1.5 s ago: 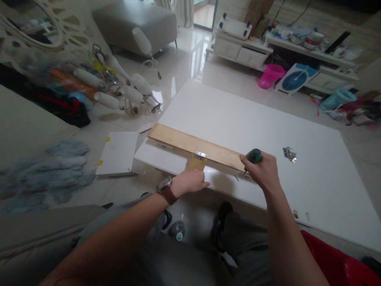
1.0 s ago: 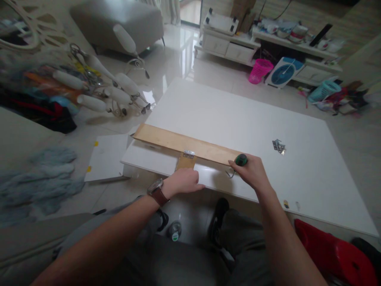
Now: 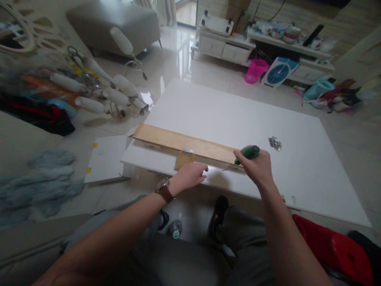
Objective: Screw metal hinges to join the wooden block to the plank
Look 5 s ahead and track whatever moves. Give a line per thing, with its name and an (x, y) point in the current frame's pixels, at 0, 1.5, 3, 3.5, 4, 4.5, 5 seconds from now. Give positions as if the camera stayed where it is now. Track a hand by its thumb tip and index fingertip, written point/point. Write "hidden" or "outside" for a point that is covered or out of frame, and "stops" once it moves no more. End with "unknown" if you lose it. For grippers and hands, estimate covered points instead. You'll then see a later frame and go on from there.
green-handled screwdriver: (244, 156) (245, 159) (264, 205) (225, 137) (211, 135) (202, 136) (197, 136)
left hand: (204, 176)/(206, 173) (216, 174)/(208, 176) (219, 180)/(213, 187) (188, 168)/(187, 155) (182, 160)/(181, 157) (183, 155)/(184, 158) (183, 156)/(184, 157)
right hand: (236, 151)/(239, 158) (235, 149)/(239, 154) (250, 204)/(266, 188) (222, 129)/(229, 131) (204, 129)/(211, 134) (193, 135)/(199, 139) (188, 136)/(196, 141)

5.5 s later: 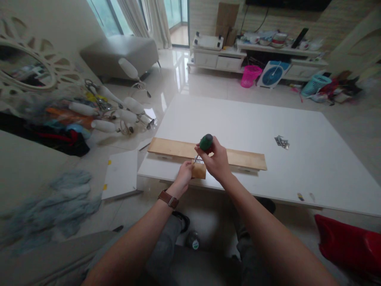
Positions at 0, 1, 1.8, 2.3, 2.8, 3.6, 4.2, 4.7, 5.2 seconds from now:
right hand: (196, 147)/(202, 147) (201, 145)/(204, 139) (202, 144)/(205, 140) (200, 144)/(206, 140) (201, 147)/(205, 136) (200, 149)/(200, 139) (197, 150)/(201, 140) (197, 149)/(201, 144) (198, 149)/(200, 138)

